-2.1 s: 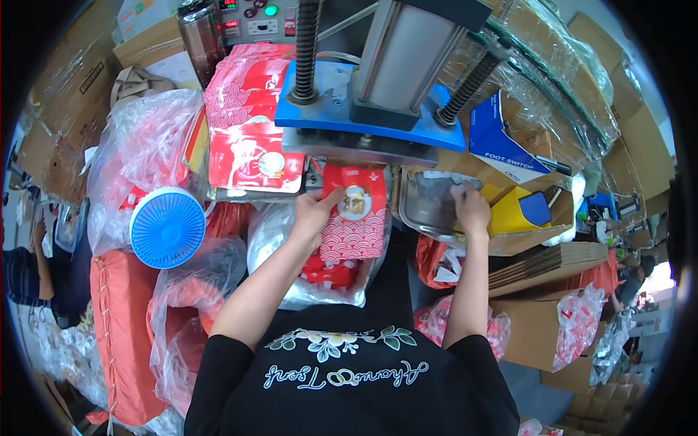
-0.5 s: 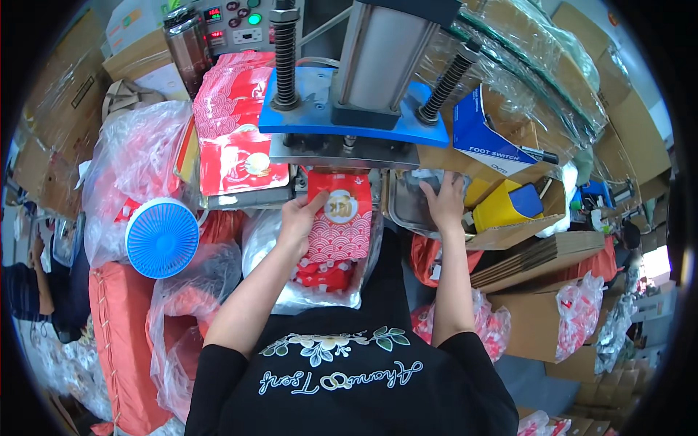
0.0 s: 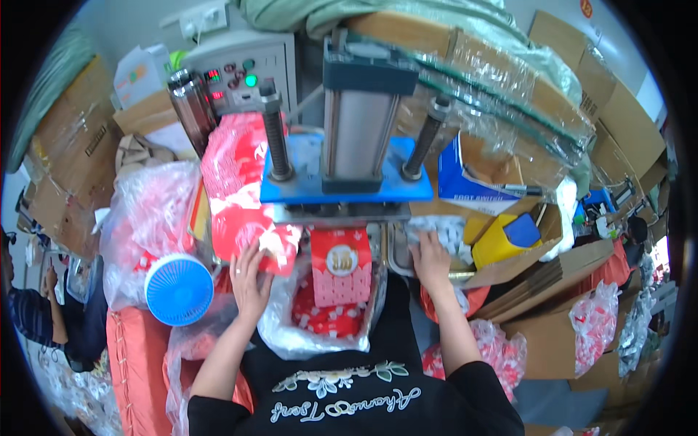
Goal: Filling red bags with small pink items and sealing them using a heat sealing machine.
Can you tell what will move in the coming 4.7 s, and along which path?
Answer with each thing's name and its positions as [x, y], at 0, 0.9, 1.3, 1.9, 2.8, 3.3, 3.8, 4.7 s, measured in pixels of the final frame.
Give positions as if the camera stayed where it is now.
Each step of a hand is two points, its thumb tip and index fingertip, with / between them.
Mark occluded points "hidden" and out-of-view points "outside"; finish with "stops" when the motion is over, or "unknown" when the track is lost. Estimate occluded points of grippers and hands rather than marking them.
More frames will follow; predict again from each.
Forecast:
red printed pouch: [256, 238] [333, 283] [342, 273] [345, 265] hidden hidden hidden hidden
red printed pouch: hidden [252, 227] [252, 227] [256, 238] [334, 281] [331, 266] [331, 266] hidden
red printed pouch: hidden hidden hidden hidden [250, 220] [250, 220] [286, 267] [336, 263]
white plastic spout: hidden [365, 267] [344, 227] hidden hidden hidden hidden hidden
white plastic spout: hidden hidden hidden [426, 228] [341, 229] hidden hidden hidden
left hand: [270, 273]/[263, 250] [325, 291]/[322, 287] [335, 267]/[335, 269] [278, 264]/[268, 243] [334, 268]/[336, 271] [299, 242]/[282, 220] [288, 287]/[291, 275] [317, 245]/[308, 236]
right hand: [412, 246]/[420, 230] [370, 271]/[372, 256] [392, 241]/[398, 223] [426, 234]/[428, 226] [381, 252]/[386, 229] [403, 271]/[404, 255] [377, 266]/[375, 256] [427, 232]/[423, 215]

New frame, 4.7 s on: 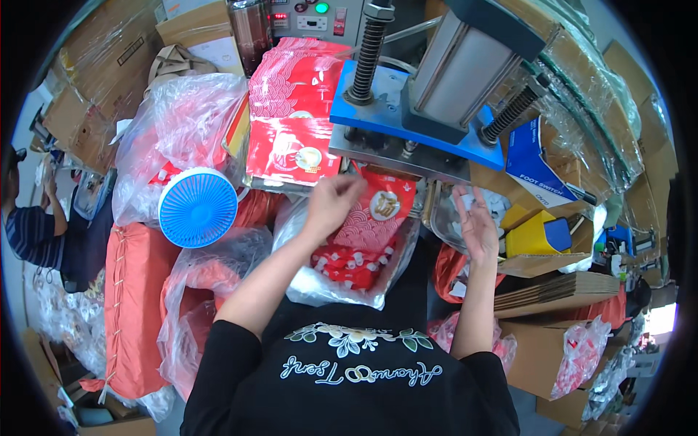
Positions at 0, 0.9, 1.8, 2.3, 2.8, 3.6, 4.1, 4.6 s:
red printed pouch: [292, 150] [366, 247] [376, 212] [376, 212] [376, 212] hidden hidden hidden
red printed pouch: hidden [295, 150] [295, 150] [295, 150] [295, 150] [356, 219] [375, 237] [379, 237]
white plastic spout: hidden hidden hidden hidden hidden hidden [390, 209] [400, 194]
left hand: [362, 188]/[353, 176] [357, 248]/[356, 242] [337, 191]/[348, 202] [260, 226]/[262, 219] [314, 199]/[302, 173] [341, 226]/[341, 223] [362, 242]/[361, 242] [374, 227]/[375, 229]
right hand: [472, 205]/[471, 187] [398, 239]/[393, 227] [457, 211]/[456, 203] [465, 209]/[461, 201] [462, 211]/[471, 199] [454, 215]/[456, 205] [390, 209]/[394, 207] [408, 197]/[413, 188]

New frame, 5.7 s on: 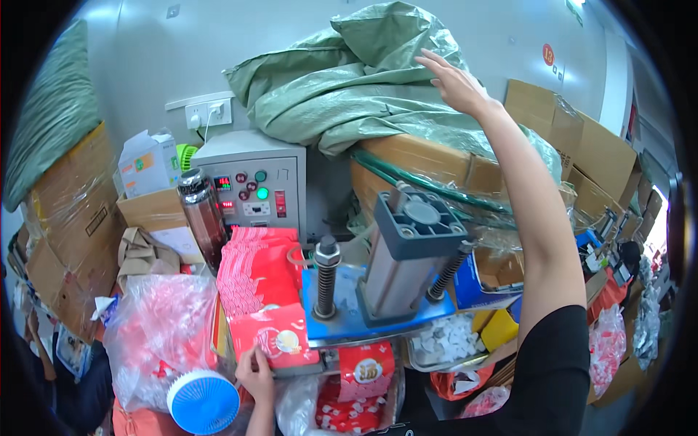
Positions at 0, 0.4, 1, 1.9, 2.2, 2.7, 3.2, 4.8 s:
green woven sack: [371, 87] [362, 92] [393, 95] [416, 95] [405, 95] [391, 88] [382, 89] [496, 100]
left hand: [258, 350]/[258, 346] [260, 351]/[259, 347] [256, 346]/[254, 343] [283, 169]/[255, 158] [317, 123]/[296, 94] [314, 111]/[311, 111] [335, 139]/[327, 132] [260, 235]/[257, 218]
right hand: [437, 82]/[418, 58] [405, 81]/[404, 66] [483, 71]/[483, 66] [492, 143]/[496, 142] [495, 147]/[504, 145] [470, 103]/[481, 86] [343, 99]/[338, 81] outside

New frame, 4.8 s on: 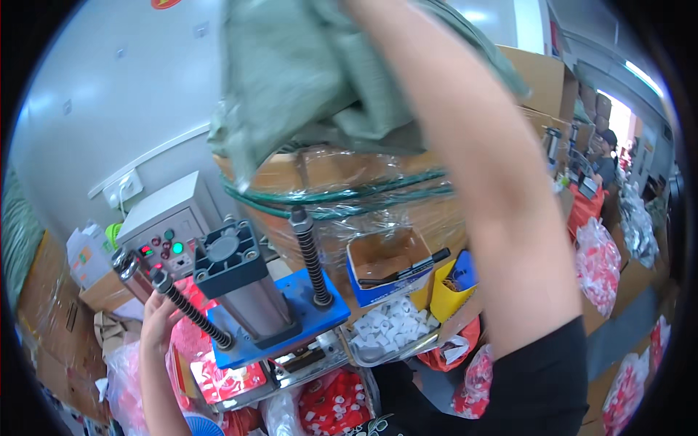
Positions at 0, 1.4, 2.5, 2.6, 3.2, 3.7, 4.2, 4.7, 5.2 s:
green woven sack: [333, 76] [359, 78] [366, 71] [365, 71] [375, 68] [371, 74] [352, 80] [396, 106] [325, 83]
left hand: [174, 292]/[172, 276] [179, 328]/[183, 315] [189, 356]/[192, 347] [189, 356]/[193, 347] [193, 362]/[196, 354] [199, 364]/[202, 356] [194, 371]/[199, 364] [219, 380]/[227, 372] [216, 389]/[222, 379]
right hand: outside outside outside outside outside outside outside [424, 137]/[433, 111] [241, 8]/[250, 3]

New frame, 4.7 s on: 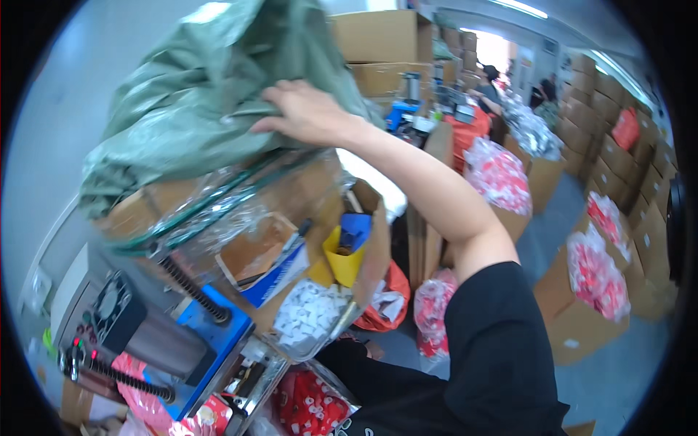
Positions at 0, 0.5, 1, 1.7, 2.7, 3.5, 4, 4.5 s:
red printed pouch: [204, 420] [204, 420] [204, 420] [204, 420] [204, 420] [204, 420] [204, 420] [218, 431]
green woven sack: [229, 104] [165, 107] [141, 128] [161, 93] [151, 113] [124, 172] [102, 271] [102, 271]
left hand: [198, 434]/[202, 423] outside/[202, 433] outside/[200, 430] outside/[204, 433] outside/[205, 434] outside/[204, 430] [211, 429]/[190, 424] outside/[223, 429]
right hand: [259, 123]/[264, 95] [84, 60]/[92, 52] [109, 105]/[103, 79] outside [158, 93]/[156, 69] unknown

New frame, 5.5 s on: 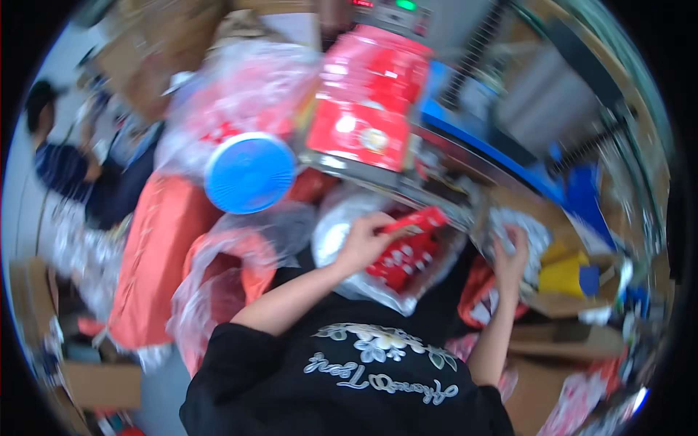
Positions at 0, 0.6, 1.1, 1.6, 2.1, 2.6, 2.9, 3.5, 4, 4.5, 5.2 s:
red printed pouch: [412, 223] [424, 245] [438, 225] [443, 225] hidden hidden hidden hidden hidden hidden hidden
red printed pouch: [359, 134] [359, 134] [359, 134] [370, 184] [429, 240] [442, 221] [442, 221] hidden hidden hidden hidden
red printed pouch: hidden hidden hidden [366, 135] [366, 135] [366, 135] [362, 155] [420, 254] [440, 227] [440, 228] hidden
red printed pouch: hidden hidden hidden hidden hidden hidden hidden [365, 136] [365, 136] [364, 154] [434, 237]
white plastic spout: hidden hidden hidden [494, 226] [450, 210] hidden hidden hidden hidden hidden hidden
white plastic spout: hidden hidden hidden hidden hidden hidden [524, 248] [436, 238] hidden hidden hidden
white plastic spout: hidden hidden hidden hidden hidden hidden hidden hidden hidden [524, 230] [457, 199]
left hand: [398, 231]/[397, 227] [413, 237]/[410, 243] [429, 212]/[426, 213] [366, 204]/[371, 195] [418, 233]/[414, 236] [429, 192]/[420, 187] [356, 191]/[362, 180] [410, 252]/[409, 249] [440, 196]/[440, 206] [358, 189]/[362, 179] [429, 223]/[428, 227]
right hand: [497, 237]/[506, 227] [456, 227]/[464, 208] [496, 231]/[499, 219] [494, 234]/[498, 221] [458, 235]/[461, 213] [492, 263]/[497, 251] [520, 253]/[523, 247] [442, 245]/[441, 238] [502, 237]/[502, 224] [516, 230]/[518, 227] [472, 228]/[484, 207]

